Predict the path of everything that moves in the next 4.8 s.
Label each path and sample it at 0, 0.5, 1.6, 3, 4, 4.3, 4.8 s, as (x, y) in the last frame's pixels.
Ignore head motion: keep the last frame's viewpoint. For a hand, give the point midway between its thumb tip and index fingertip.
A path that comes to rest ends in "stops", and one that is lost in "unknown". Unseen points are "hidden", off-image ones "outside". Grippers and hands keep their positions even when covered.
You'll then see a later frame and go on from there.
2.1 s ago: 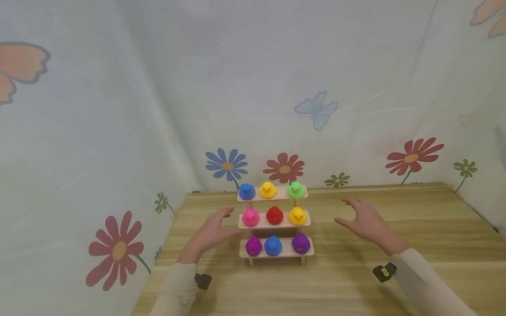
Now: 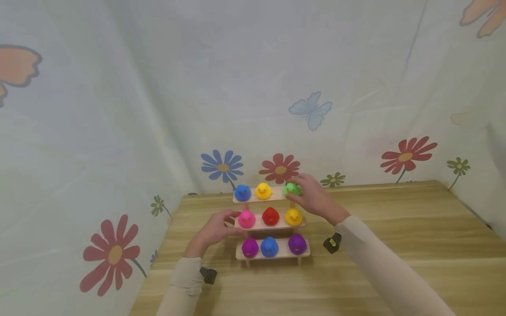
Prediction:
green rubber duck: (292, 190) (293, 191) (315, 189) (324, 210) (323, 215) stops
right hand: (280, 189) (282, 190) (306, 187) (315, 207) (316, 212) stops

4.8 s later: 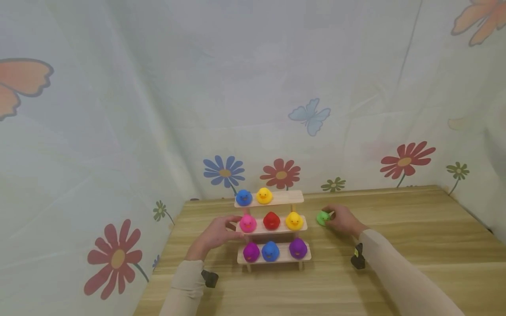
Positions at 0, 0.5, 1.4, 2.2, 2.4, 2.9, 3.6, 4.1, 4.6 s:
yellow rubber duck: (294, 221) (294, 221) (294, 221) (294, 220) (294, 221) (293, 221) (305, 216) (315, 212) (322, 211)
right hand: (317, 215) (319, 212) (300, 210) (285, 220) (285, 221) (285, 221) (296, 215) (307, 211) (315, 208)

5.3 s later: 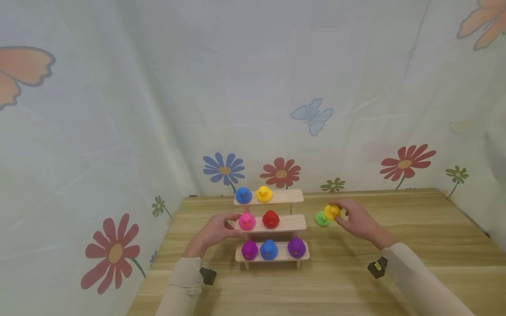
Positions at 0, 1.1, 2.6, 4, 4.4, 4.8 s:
yellow rubber duck: (331, 212) (343, 217) (344, 219) stops
right hand: (324, 209) (336, 215) (337, 217) (339, 217) (331, 223) (318, 234)

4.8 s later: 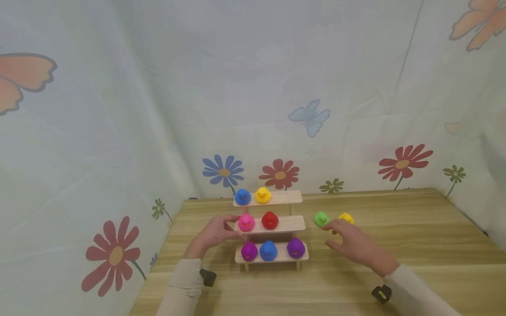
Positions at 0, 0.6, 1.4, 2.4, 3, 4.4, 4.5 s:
purple rubber duck: (296, 248) (296, 248) (295, 249) (311, 245) (331, 237) (365, 219) (365, 218)
right hand: (317, 235) (294, 244) (287, 248) (303, 244) (323, 236) (355, 218) (356, 218)

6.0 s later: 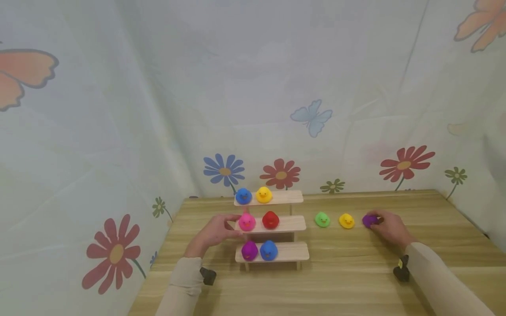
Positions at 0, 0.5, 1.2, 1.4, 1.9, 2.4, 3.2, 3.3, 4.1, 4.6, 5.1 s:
yellow rubber duck: (263, 195) (263, 195) (263, 195) (263, 195) (263, 195) (263, 195) (263, 195) (263, 195) (264, 195) (268, 196) (276, 196)
right hand: (361, 219) (360, 217) (355, 212) (348, 210) (321, 206) (290, 204) (264, 193) (262, 193) (256, 195) (260, 195) (268, 196)

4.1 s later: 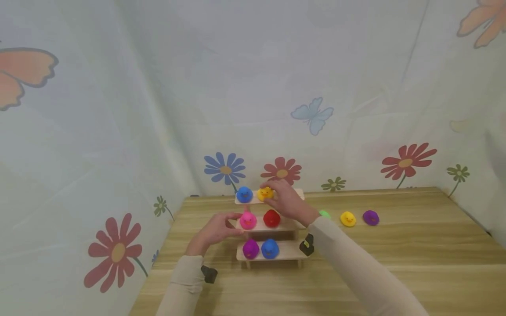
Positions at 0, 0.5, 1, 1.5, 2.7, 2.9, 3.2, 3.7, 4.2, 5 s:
yellow rubber duck: (265, 194) (269, 194) (277, 195) (280, 195) (297, 198) (301, 199) (309, 199) (324, 211) (331, 224) (329, 235)
right hand: (257, 193) (261, 193) (269, 194) (271, 195) (290, 198) (294, 198) (302, 199) (316, 209) (322, 221) (322, 235)

